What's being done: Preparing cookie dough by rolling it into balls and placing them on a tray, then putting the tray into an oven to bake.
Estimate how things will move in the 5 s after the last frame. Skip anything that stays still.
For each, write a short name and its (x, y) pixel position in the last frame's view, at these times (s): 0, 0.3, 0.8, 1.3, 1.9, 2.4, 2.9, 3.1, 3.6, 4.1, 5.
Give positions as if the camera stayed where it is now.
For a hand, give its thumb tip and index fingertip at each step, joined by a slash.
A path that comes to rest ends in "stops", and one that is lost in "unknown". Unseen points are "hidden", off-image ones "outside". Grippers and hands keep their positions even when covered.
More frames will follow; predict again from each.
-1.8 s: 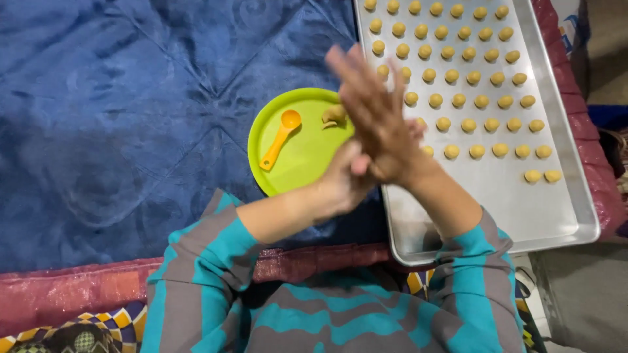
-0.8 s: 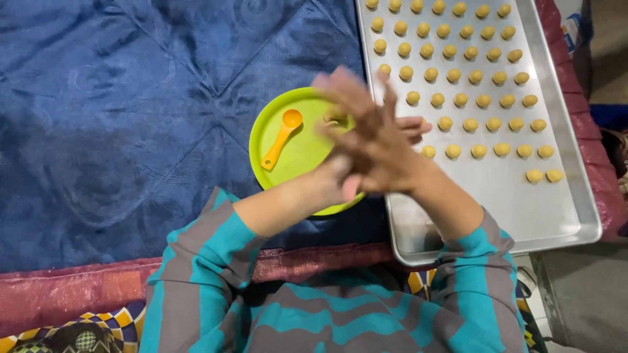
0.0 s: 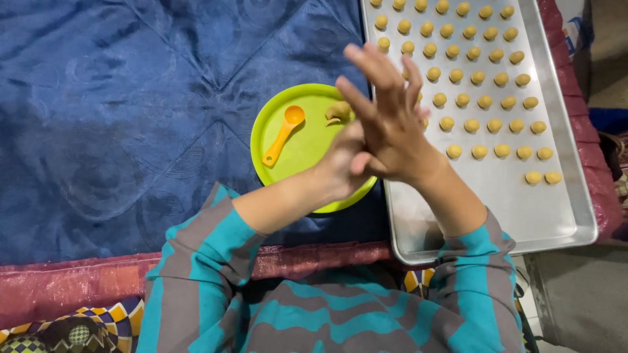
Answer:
yellow dough ball: hidden hidden hidden (332, 104) (395, 96) (393, 101) (394, 113) (391, 109) (387, 109) (381, 112) (387, 117)
left hand: (378, 113)/(408, 109) (368, 103)/(400, 89) (356, 113)/(379, 101) (324, 56)/(373, 47) (391, 102)/(411, 80) (393, 112)/(407, 88) (388, 118)/(410, 87) (388, 117)/(407, 90) (388, 120)/(404, 91) (387, 127)/(406, 100) (385, 114)/(403, 91)
right hand: (345, 172)/(324, 96) (346, 194)/(315, 117) (335, 158)/(323, 88) (329, 126)/(333, 89) (365, 109)/(400, 72) (382, 97)/(402, 80) (377, 99)/(389, 94) (366, 106)/(390, 88) (372, 98)/(385, 94) stops

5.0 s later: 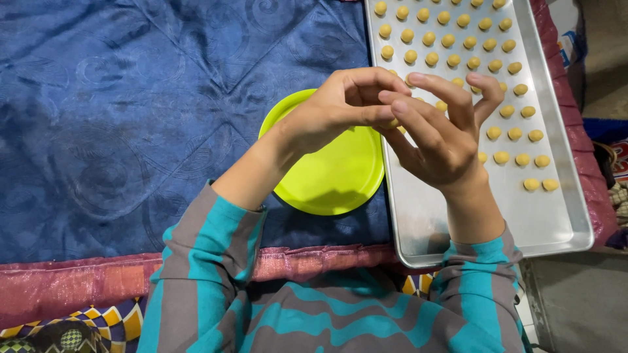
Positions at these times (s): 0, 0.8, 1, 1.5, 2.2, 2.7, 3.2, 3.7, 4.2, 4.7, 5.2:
yellow dough ball: (391, 120) (397, 111) (424, 125) (559, 153) (526, 175) (514, 179) stops
rough lump of dough: hidden hidden hidden hidden hidden hidden (348, 105) (337, 112) (337, 115) (333, 109) (331, 113)
left hand: (390, 116)/(407, 94) (379, 82)/(416, 80) (379, 64)/(417, 79) (404, 83)/(429, 98) (411, 97)/(432, 101) (404, 94)/(432, 91) (297, 137)/(287, 124) (294, 137)/(285, 136) (299, 133)/(302, 140) stops
right hand: (377, 102)/(389, 101) (388, 109)/(406, 92) (413, 135)/(435, 109) (559, 160)/(569, 145) (530, 181)/(538, 165) (541, 181)/(541, 162) (379, 125)/(376, 106) (342, 115)/(343, 106) (347, 107)/(340, 107) (346, 101)/(329, 93) (348, 97)/(331, 102)

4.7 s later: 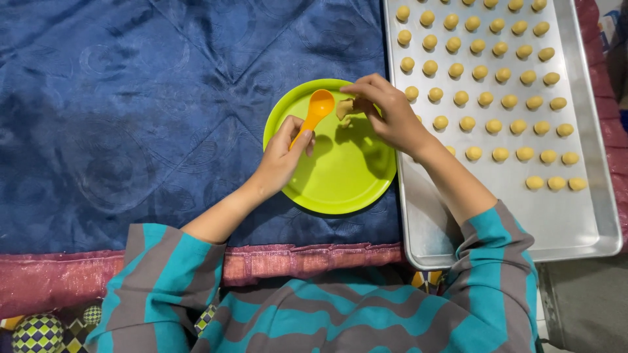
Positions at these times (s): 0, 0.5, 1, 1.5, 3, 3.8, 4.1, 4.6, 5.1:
orange measuring spoon: (311, 120) (311, 120) (310, 121) (309, 120) (328, 148) (328, 145) (328, 143) (327, 147) (320, 138)
yellow dough ball: hidden hidden (361, 92) (362, 99) (346, 132) (349, 126) (347, 129) (347, 128) (339, 122)
left hand: (309, 131)/(313, 137) (310, 131)/(314, 136) (307, 131)/(312, 136) (306, 130)/(312, 136) (323, 158)/(322, 153) (321, 153)/(319, 150) (321, 153)/(318, 151) (320, 155)/(318, 152) (317, 149)/(315, 148)
right hand: (360, 99)/(341, 92) (362, 96)/(344, 100) (360, 92)/(349, 80) (355, 115)/(344, 82) (343, 133)/(333, 127) (338, 133)/(330, 130) (358, 109)/(328, 121) (343, 127)/(332, 131) (330, 131)/(326, 109)

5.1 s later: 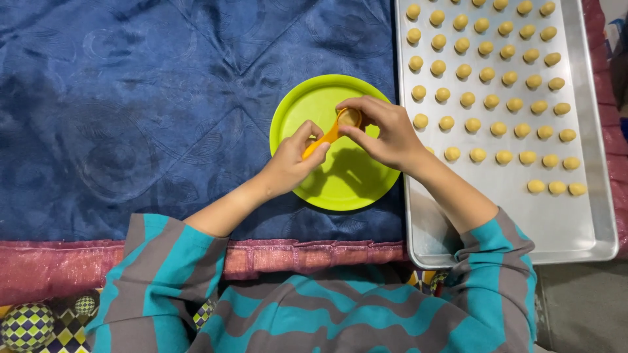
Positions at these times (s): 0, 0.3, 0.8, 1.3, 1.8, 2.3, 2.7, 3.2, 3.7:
orange measuring spoon: (332, 134) (331, 135) (331, 137) (335, 140) (312, 123) (345, 123) stops
yellow dough ball: (348, 119) (348, 120) (348, 120) (357, 108) (367, 95) (379, 106) (379, 110) hidden hidden
left hand: (325, 145)/(322, 144) (325, 146)/(322, 144) (325, 147)/(322, 145) (327, 151)/(324, 148) (303, 127)/(296, 129) (335, 99)/(340, 66) (411, 80)/(437, 5) (395, 90)/(421, 96) (381, 99)/(411, 87)
right hand: (339, 127)/(337, 105) (339, 128)/(337, 106) (340, 125)/(337, 109) (343, 122)/(337, 112) (365, 94)/(358, 82) (376, 118)/(369, 87) (368, 96)/(373, 60) (359, 139)/(380, 69) (365, 178)/(346, 86)

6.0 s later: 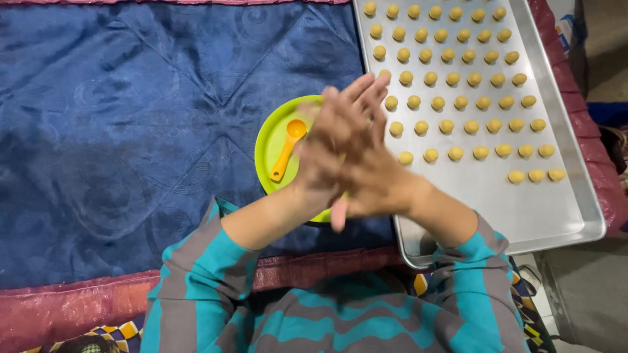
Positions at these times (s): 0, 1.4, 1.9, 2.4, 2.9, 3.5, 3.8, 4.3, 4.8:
yellow dough ball: hidden hidden hidden hidden hidden (332, 120) (375, 109) (377, 110) (374, 105)
left hand: (285, 132)/(310, 106) (359, 109)/(392, 101) (358, 127)/(393, 113) (374, 110)/(406, 103) (352, 117)/(387, 89) (325, 77)/(364, 53) (375, 114)/(403, 94) (379, 118)/(397, 91) (377, 115)/(392, 88)
right hand: (328, 211)/(292, 145) (335, 196)/(312, 109) (333, 202)/(305, 122) (339, 190)/(314, 106) (334, 216)/(302, 142) (334, 139)/(330, 103) (360, 117)/(365, 94) (366, 110)/(378, 101) (362, 109)/(378, 97)

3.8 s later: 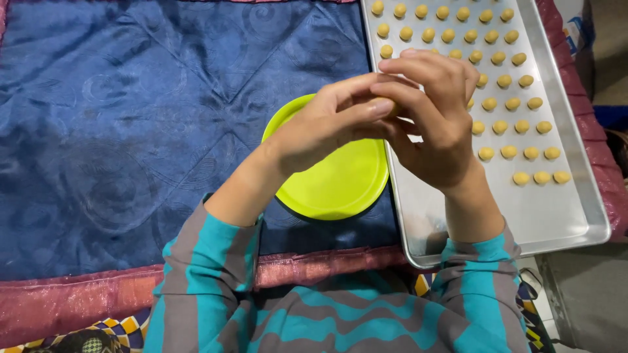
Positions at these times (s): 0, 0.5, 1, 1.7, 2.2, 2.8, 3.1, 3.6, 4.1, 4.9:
left hand: (381, 110)/(410, 88) (385, 113)/(404, 85) (383, 110)/(398, 83) (382, 117)/(390, 85) (381, 112)/(384, 88) (378, 111)/(393, 81) (373, 105)/(398, 78) (377, 107)/(398, 87) (378, 108)/(398, 85) (375, 113)/(402, 80)
right hand: (365, 112)/(371, 88) (371, 105)/(385, 96) (367, 104)/(385, 91) (364, 99)/(371, 93) (365, 94)/(372, 90) (360, 102)/(389, 88) (370, 97)/(388, 91) stops

